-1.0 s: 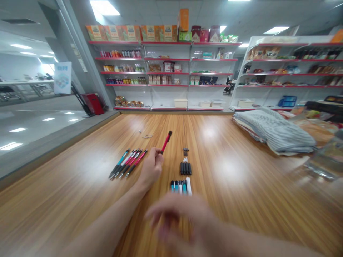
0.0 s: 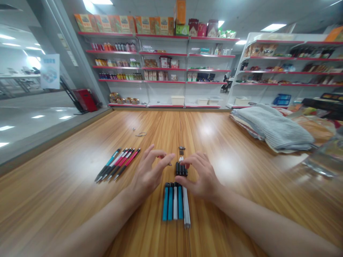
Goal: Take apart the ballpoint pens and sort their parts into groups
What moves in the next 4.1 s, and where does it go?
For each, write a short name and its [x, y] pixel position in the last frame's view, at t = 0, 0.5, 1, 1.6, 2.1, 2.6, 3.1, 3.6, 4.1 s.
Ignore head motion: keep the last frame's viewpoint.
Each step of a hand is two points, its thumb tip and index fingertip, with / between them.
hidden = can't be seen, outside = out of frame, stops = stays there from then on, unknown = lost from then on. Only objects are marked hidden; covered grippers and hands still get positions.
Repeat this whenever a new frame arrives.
black pen grip: [172, 164] [176, 167] [177, 166] [178, 167] [178, 168] [178, 167] [178, 168] [178, 169] [171, 161]
metal pen tip: [170, 164] [180, 166] [183, 166] [183, 167] [183, 168] [183, 166] [183, 167] [181, 168] [195, 148]
left hand: [162, 163]/[173, 156] [172, 171]/[177, 166] [172, 171]/[177, 166] [174, 173]/[179, 166] [173, 173]/[178, 168] [171, 172]/[178, 166] [172, 173]/[178, 168] [174, 174]/[177, 170] [170, 166]/[171, 163]
right hand: [178, 179]/[183, 166] [183, 170]/[185, 174] [186, 166]/[188, 175] [187, 168]/[190, 176] [186, 169]/[188, 175] [186, 168]/[185, 171] [185, 167]/[186, 172] [184, 169]/[186, 174] [196, 146]/[196, 150]

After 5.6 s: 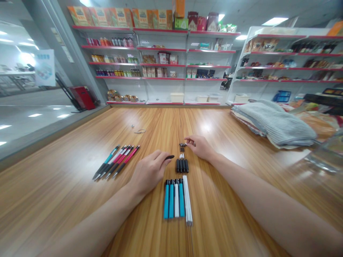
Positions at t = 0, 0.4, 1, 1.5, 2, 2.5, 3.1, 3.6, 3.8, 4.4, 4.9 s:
black pen grip: [170, 157] [170, 157] [170, 156] [178, 159] [180, 163] [183, 163] [180, 164] [183, 163] [180, 164] [183, 162] [180, 164]
left hand: [169, 162]/[172, 159] [170, 162]/[172, 158] [169, 161]/[172, 157] [168, 163]/[177, 155] [174, 167]/[175, 168] [172, 166]/[171, 170] [173, 169]/[174, 167] [173, 170]/[174, 168] [173, 170]/[174, 168] [173, 169]/[174, 167] [170, 169]/[173, 168]
right hand: [189, 144]/[185, 141] [189, 144]/[184, 141] [192, 143]/[185, 139] [196, 150]/[194, 148] [181, 164]/[185, 169] [182, 167]/[180, 166] [182, 166]/[184, 167] [183, 167]/[183, 163] [183, 166]/[185, 168] [183, 167]/[183, 164] [181, 167]/[183, 166]

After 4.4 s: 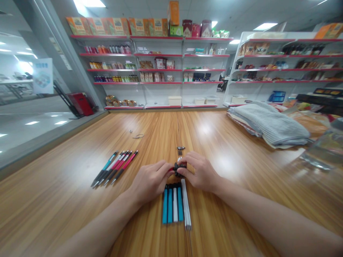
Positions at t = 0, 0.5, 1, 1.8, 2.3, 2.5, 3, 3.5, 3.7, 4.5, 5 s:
black pen grip: [181, 166] [178, 167] [181, 165] [185, 159] [190, 167] [190, 169] [191, 168] [189, 169] stops
small pen spring: hidden hidden hidden [171, 167] [171, 168] [171, 169] [172, 170] [174, 171] [174, 171] [179, 167] [186, 147]
left hand: [171, 173]/[172, 171] [168, 173]/[171, 172] [170, 172]/[171, 170] [168, 170]/[164, 175] [167, 170]/[165, 176] [168, 170]/[164, 176] [169, 172]/[168, 175] [170, 173]/[172, 175] [170, 173]/[172, 175] [171, 172]/[169, 175] [167, 167]/[167, 169]
right hand: [180, 170]/[181, 168] [179, 171]/[181, 170] [182, 168]/[181, 165] [191, 158]/[189, 158] [195, 166]/[189, 162] [197, 166]/[191, 166] [197, 166]/[188, 164] [195, 169]/[184, 161] [193, 167]/[184, 160] [183, 167]/[183, 170] [190, 146]/[189, 149]

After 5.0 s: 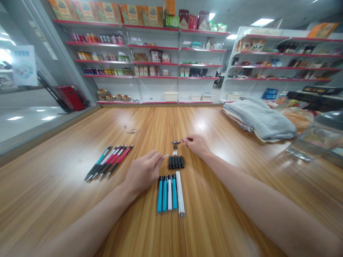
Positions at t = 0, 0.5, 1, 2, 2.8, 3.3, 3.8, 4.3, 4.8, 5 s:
small pen spring: [182, 141] [179, 146] [177, 147] hidden [178, 147] stops
white ink refill: [166, 156] [164, 155] [164, 155] [168, 156] [192, 184] [199, 192] [188, 192] [186, 192] stops
left hand: [162, 160]/[162, 162] [161, 159]/[162, 161] [162, 158]/[161, 161] [163, 161]/[164, 162] [167, 175]/[174, 172] [165, 164]/[169, 155] [164, 163]/[168, 157] stops
right hand: [185, 140]/[184, 143] [181, 146]/[183, 148] [180, 148]/[181, 149] [174, 152]/[175, 154] [186, 183]/[188, 183] [194, 184]/[200, 188] [189, 184]/[192, 189] [186, 183]/[190, 188] stops

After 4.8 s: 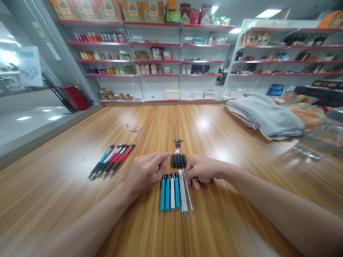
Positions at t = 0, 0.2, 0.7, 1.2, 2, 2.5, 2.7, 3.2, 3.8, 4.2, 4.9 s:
red pen barrel: hidden hidden hidden hidden [147, 154] [162, 155] [171, 153] [174, 152] [178, 151] [186, 142] [187, 145]
small white pen clicker piece: hidden hidden hidden hidden hidden hidden hidden hidden hidden [164, 151] [172, 149]
left hand: [165, 162]/[170, 157] [165, 162]/[170, 157] [164, 162]/[170, 157] [164, 162]/[170, 157] [143, 143]/[149, 136] [157, 146]/[162, 140] [164, 152]/[168, 148] [169, 157]/[171, 157] [170, 157]/[172, 159] [165, 153]/[165, 152] [172, 149]/[168, 153]
right hand: [188, 181]/[191, 186] [187, 181]/[190, 187] [190, 189]/[190, 194] [190, 189]/[189, 194] [190, 151]/[194, 158] [170, 171]/[164, 157] [179, 157]/[175, 152] [181, 153]/[182, 147] [185, 146]/[185, 147] [195, 137]/[194, 138] [193, 138]/[192, 141]

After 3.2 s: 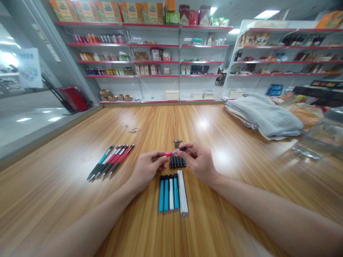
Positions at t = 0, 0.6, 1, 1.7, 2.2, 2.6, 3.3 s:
red pen barrel: [173, 153] [177, 151] [185, 142] [186, 146] stops
small white pen clicker piece: hidden hidden [163, 152] [171, 150] [172, 152] stops
left hand: [168, 157]/[170, 158] [169, 158]/[171, 160] [164, 154]/[164, 153] [171, 150]/[168, 154] [170, 147]/[171, 152] stops
right hand: [180, 154]/[181, 148] [184, 147]/[184, 147] [194, 137]/[193, 139] [192, 139]/[191, 142] stops

